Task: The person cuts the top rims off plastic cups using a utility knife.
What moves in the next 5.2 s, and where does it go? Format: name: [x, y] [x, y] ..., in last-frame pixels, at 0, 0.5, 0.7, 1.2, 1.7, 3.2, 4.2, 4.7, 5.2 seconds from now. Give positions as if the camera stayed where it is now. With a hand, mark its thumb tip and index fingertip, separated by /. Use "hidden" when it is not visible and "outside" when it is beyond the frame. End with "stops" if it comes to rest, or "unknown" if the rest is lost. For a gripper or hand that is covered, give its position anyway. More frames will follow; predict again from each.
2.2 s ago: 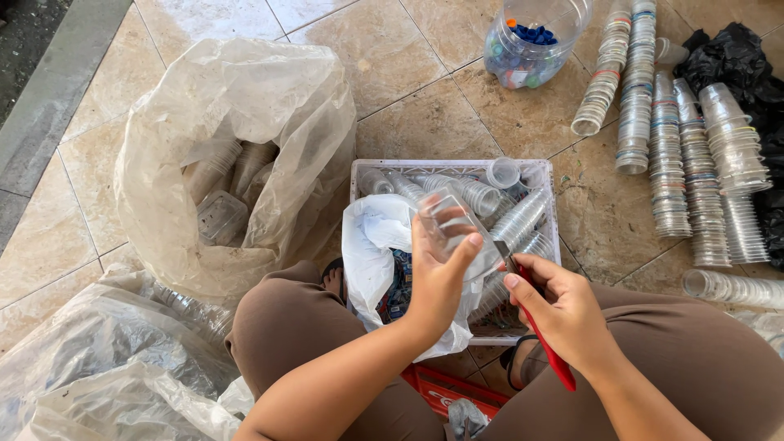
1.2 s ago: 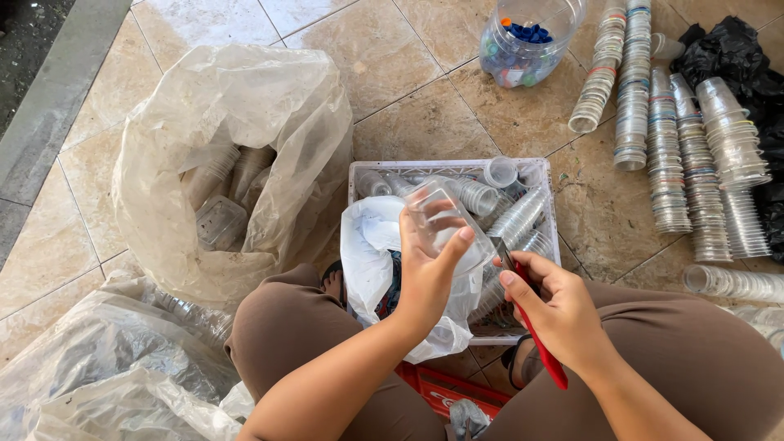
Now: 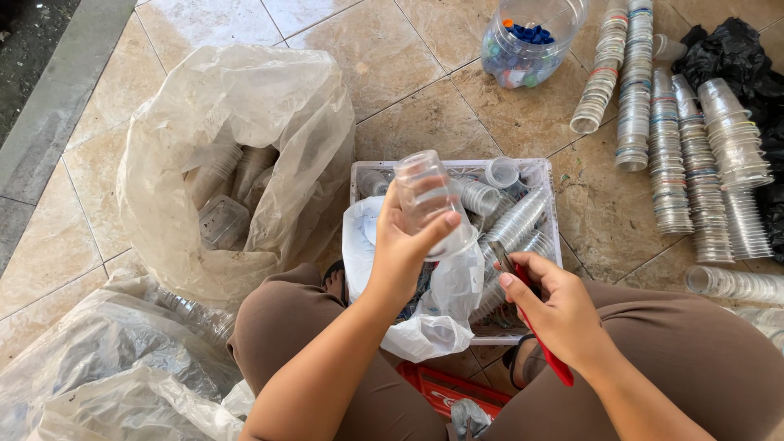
clear plastic cup: [432, 205] [454, 221] [453, 218] [443, 216] [450, 215] [449, 215] [479, 238] [472, 228] [453, 214]
red utility knife: [530, 314] [528, 310] [528, 311] [527, 307] [525, 312] [531, 307] [536, 306] [547, 302] [540, 312]
left hand: [456, 223]/[434, 178] [488, 252]/[451, 174] [482, 247]/[450, 177] [466, 232]/[440, 183] [478, 237]/[448, 181] [477, 241]/[452, 183] [483, 246]/[490, 207] [469, 225]/[481, 215] [469, 226]/[449, 179]
right hand: [507, 284]/[501, 267] [504, 281]/[498, 266] [507, 283]/[498, 269] [502, 289]/[495, 272] [499, 295]/[492, 274] [500, 294]/[501, 272] [503, 300]/[506, 298] [514, 283]/[514, 256] [516, 279]/[510, 263]

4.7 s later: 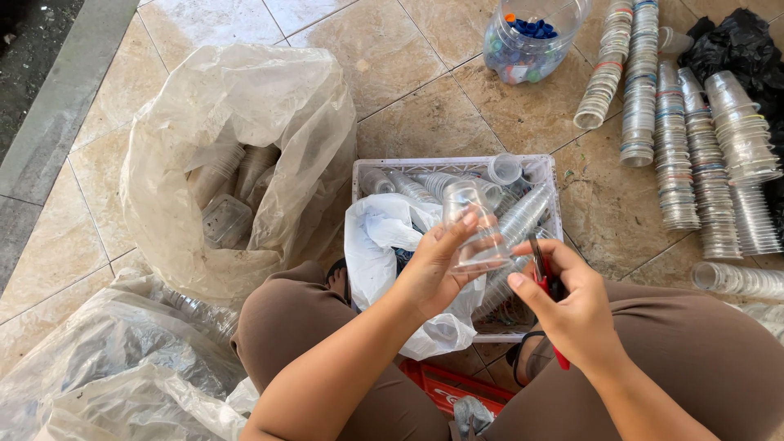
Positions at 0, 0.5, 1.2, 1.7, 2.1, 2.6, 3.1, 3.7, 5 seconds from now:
clear plastic cup: [473, 227] [453, 213] [455, 219] [451, 223] [452, 224] [453, 223] [455, 221] [448, 222] [454, 228]
red utility knife: [549, 301] [542, 311] [535, 308] [528, 307] [532, 301] [530, 306] [534, 318] stops
left hand: [470, 224]/[482, 213] [470, 225]/[450, 178] [476, 232]/[450, 186] [470, 231]/[444, 191] [471, 229]/[444, 194] [434, 227]/[431, 193] [451, 224]/[418, 192] [449, 226]/[428, 190] [457, 222]/[436, 189]
right hand: [516, 282]/[515, 255] [518, 278]/[512, 262] [508, 280]/[497, 267] [502, 281]/[493, 268] stops

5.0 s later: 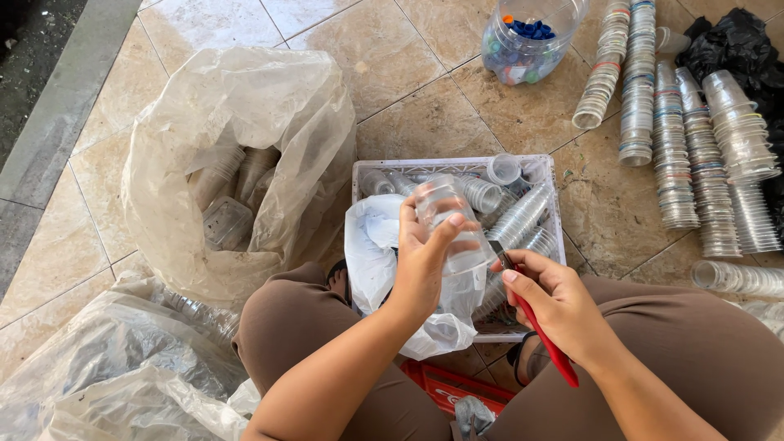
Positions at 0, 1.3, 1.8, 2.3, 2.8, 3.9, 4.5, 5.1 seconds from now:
clear plastic cup: [452, 228] [437, 221] [441, 224] [446, 226] [442, 227] [458, 231] [447, 233] [433, 225]
left hand: [455, 222]/[434, 189] [444, 218]/[408, 187] [451, 224]/[417, 186] [454, 225]/[422, 191] [450, 222]/[415, 190] [452, 242]/[428, 197] [460, 232]/[415, 192] [448, 221]/[400, 190]
right hand: [510, 277]/[492, 272] [506, 274]/[490, 268] [502, 281]/[486, 275] [506, 279]/[490, 270] [501, 281]/[486, 273] [513, 274]/[503, 257] [510, 273]/[496, 264] [501, 276]/[490, 266]

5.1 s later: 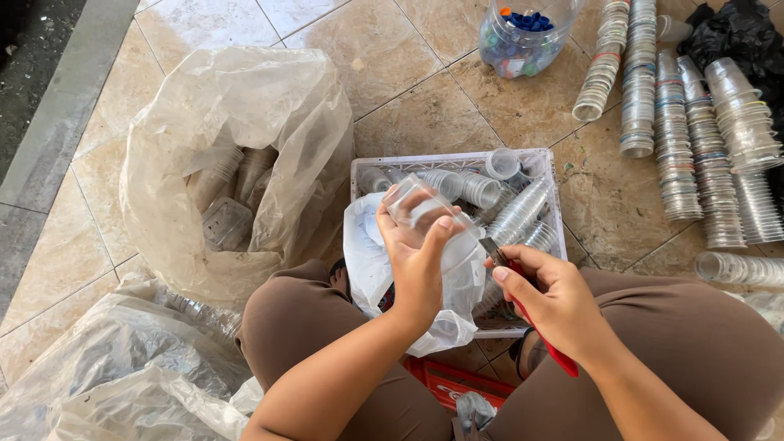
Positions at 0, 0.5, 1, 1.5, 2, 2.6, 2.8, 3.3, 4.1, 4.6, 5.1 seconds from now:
clear plastic cup: [432, 223] [438, 226] [440, 229] [442, 228] [431, 209] [415, 196] [424, 200] [437, 215] [441, 220] stops
left hand: [447, 219]/[398, 189] [455, 225]/[404, 190] [455, 235]/[403, 191] [459, 232]/[410, 193] [443, 201]/[400, 172] [405, 181]/[410, 158] [408, 187]/[437, 180] [441, 217]/[428, 166] [459, 240]/[424, 172] [466, 234]/[413, 170] [466, 231]/[413, 177]
right hand: [502, 274]/[491, 264] [505, 270]/[494, 258] [503, 276]/[493, 259] [497, 277]/[489, 260] [514, 264]/[499, 264] [513, 269]/[498, 263] [504, 285]/[488, 270] [494, 287]/[484, 275] [507, 279]/[488, 267] [499, 280]/[488, 268] [499, 279]/[486, 267]

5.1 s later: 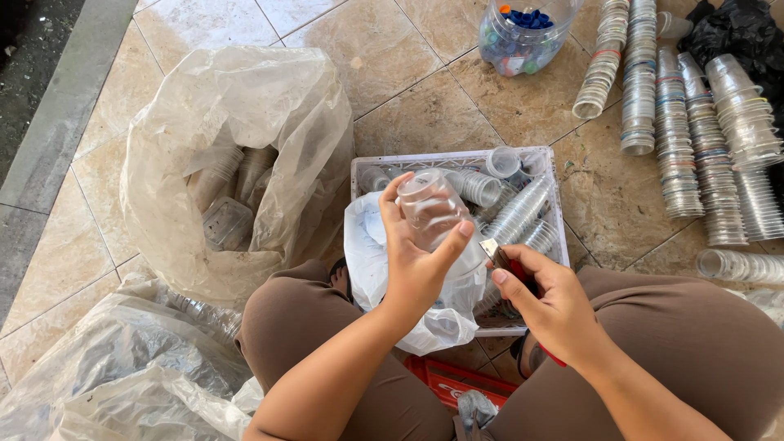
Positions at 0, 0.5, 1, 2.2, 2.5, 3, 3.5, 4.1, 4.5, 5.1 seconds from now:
clear plastic cup: [442, 223] [442, 226] [433, 226] [432, 233] [424, 241] [460, 284] [440, 257] [427, 256] [423, 247] [426, 246]
left hand: [466, 232]/[412, 177] [464, 231]/[410, 184] [453, 227]/[397, 191] [451, 240]/[402, 192] [454, 252]/[386, 204] [494, 297]/[456, 266] [478, 279]/[434, 210] [456, 282]/[405, 212] [450, 267]/[396, 198] [454, 265]/[401, 200]
right hand: [499, 280]/[487, 267] [499, 278]/[486, 267] [489, 279]/[482, 263] [503, 278]/[488, 269] [504, 288]/[491, 282] [497, 285]/[485, 274] [497, 279]/[482, 270] [495, 292]/[483, 278] [490, 297]/[484, 279] [492, 290]/[484, 274]

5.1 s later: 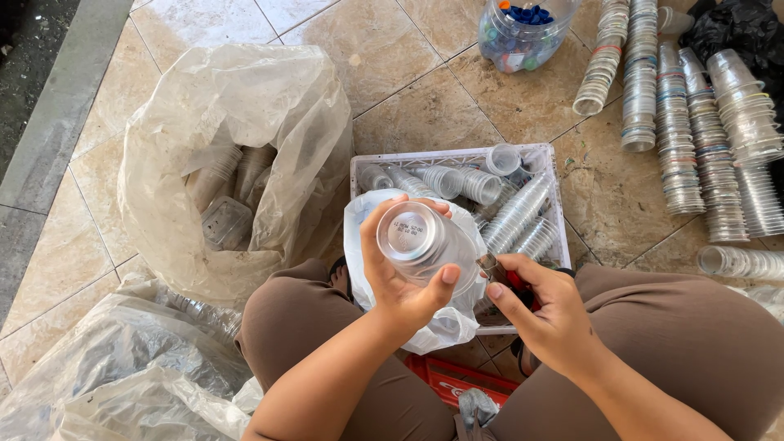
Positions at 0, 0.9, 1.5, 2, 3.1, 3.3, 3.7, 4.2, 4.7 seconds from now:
clear plastic cup: [428, 246] [439, 238] [428, 228] [436, 228] [431, 231] stops
left hand: [455, 265]/[402, 201] [466, 253]/[418, 191] [441, 231]/[413, 187] [451, 230]/[421, 184] [441, 231]/[415, 201] [444, 232]/[419, 206] [435, 226]/[414, 208] [444, 217]/[413, 204] [432, 216]/[404, 203]
right hand: [493, 291]/[485, 275] [497, 282]/[493, 269] [492, 289]/[491, 272] [495, 288]/[488, 273] [491, 285]/[488, 267] [491, 284]/[489, 266] [486, 285]/[488, 263] [485, 272]/[481, 271] [482, 271]/[478, 270]

